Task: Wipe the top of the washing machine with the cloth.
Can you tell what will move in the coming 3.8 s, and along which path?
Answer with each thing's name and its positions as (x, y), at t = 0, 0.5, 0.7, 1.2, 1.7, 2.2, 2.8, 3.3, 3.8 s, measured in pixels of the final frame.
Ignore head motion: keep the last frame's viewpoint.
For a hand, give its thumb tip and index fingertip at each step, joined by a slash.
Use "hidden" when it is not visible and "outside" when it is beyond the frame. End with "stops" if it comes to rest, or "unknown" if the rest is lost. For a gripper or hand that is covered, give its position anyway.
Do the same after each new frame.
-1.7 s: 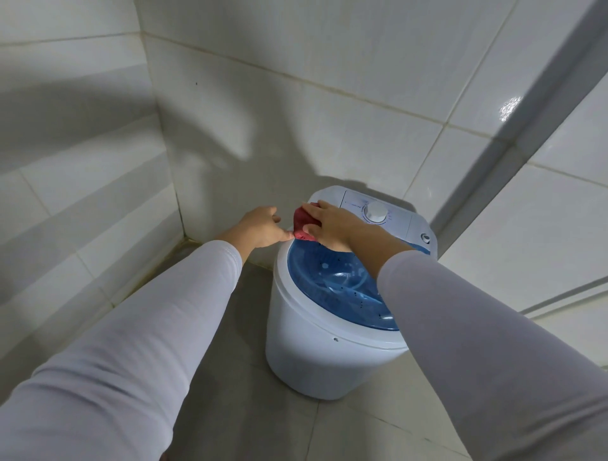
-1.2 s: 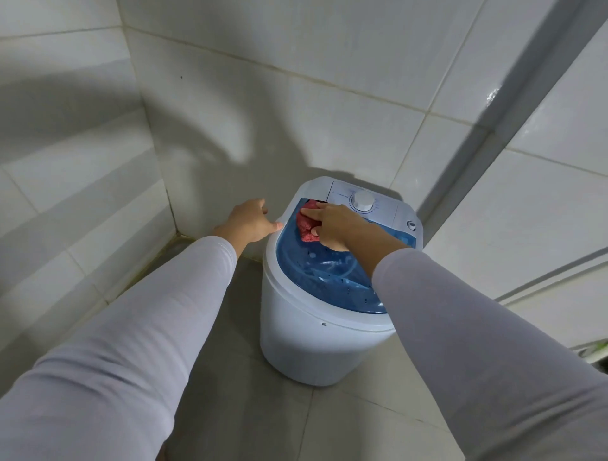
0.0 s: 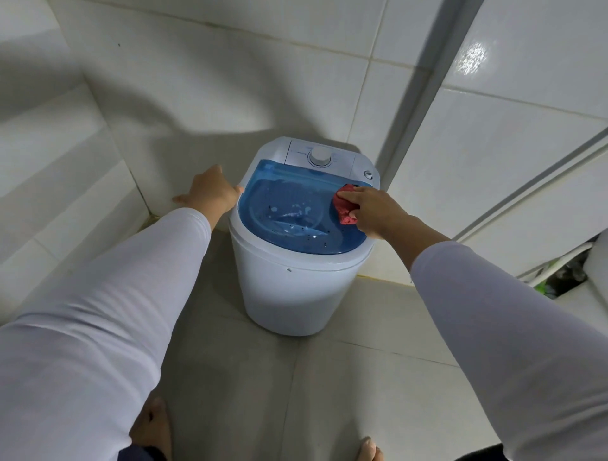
red cloth with black trim: (346, 205) (378, 210) (334, 175) (249, 199) (282, 206) (324, 215) (335, 221) (342, 226) (314, 182)
left hand: (243, 187)/(221, 174) (240, 198)/(215, 177) (240, 197)/(214, 179) (242, 197)/(214, 182) stops
right hand: (355, 213)/(339, 189) (385, 212)/(371, 206) (345, 176)/(327, 159) (254, 202)/(249, 187) (289, 214)/(272, 192) (330, 218)/(316, 199) (334, 228)/(328, 210) (340, 228)/(353, 218) (309, 187)/(318, 189)

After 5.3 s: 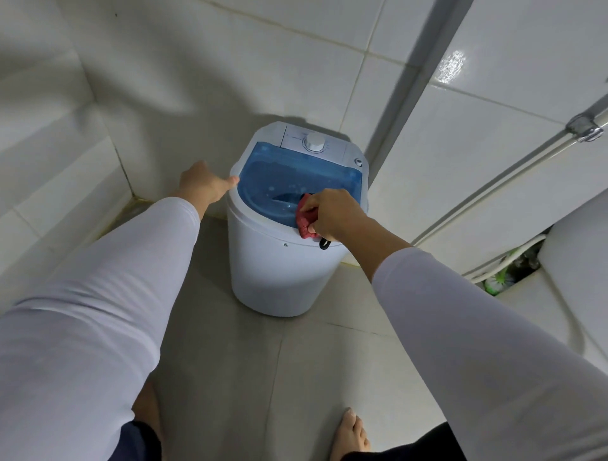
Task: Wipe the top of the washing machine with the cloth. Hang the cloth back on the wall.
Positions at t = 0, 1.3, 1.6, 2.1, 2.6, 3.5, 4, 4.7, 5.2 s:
red cloth with black trim: (307, 218) (289, 188) (291, 179) (283, 192) (309, 200) (287, 197) (311, 197) (344, 167) (370, 136)
left hand: (237, 174)/(207, 164) (247, 177)/(224, 155) (248, 178)/(224, 159) (247, 178)/(225, 158) (247, 178)/(224, 163) (247, 178)/(228, 164) (245, 177)/(228, 163) (318, 177)/(307, 160) (376, 82)/(363, 109)
right hand: (309, 225)/(303, 207) (297, 190)/(287, 171) (295, 201)/(283, 189) (284, 195)/(279, 181) (304, 203)/(295, 197) (286, 191)/(280, 192) (312, 192)/(305, 188) (353, 158)/(349, 153) (390, 104)/(374, 125)

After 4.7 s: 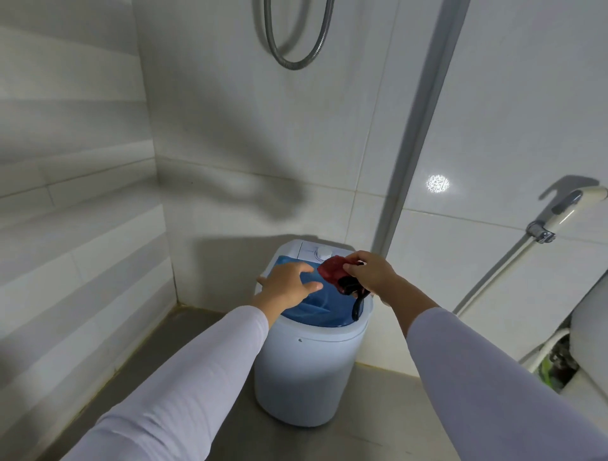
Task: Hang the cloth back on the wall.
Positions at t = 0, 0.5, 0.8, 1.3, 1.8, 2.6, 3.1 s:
red cloth with black trim: (339, 274) (350, 253) (339, 236) (276, 197) (201, 98) outside outside
left hand: (321, 282)/(314, 269) (346, 224)/(343, 236) (323, 207)/(321, 214) (273, 144)/(271, 156) (181, 60)/(179, 67) outside outside
right hand: (344, 267)/(342, 263) (360, 233)/(354, 245) (367, 211)/(359, 219) (290, 168)/(294, 161) (215, 64)/(210, 70) outside outside

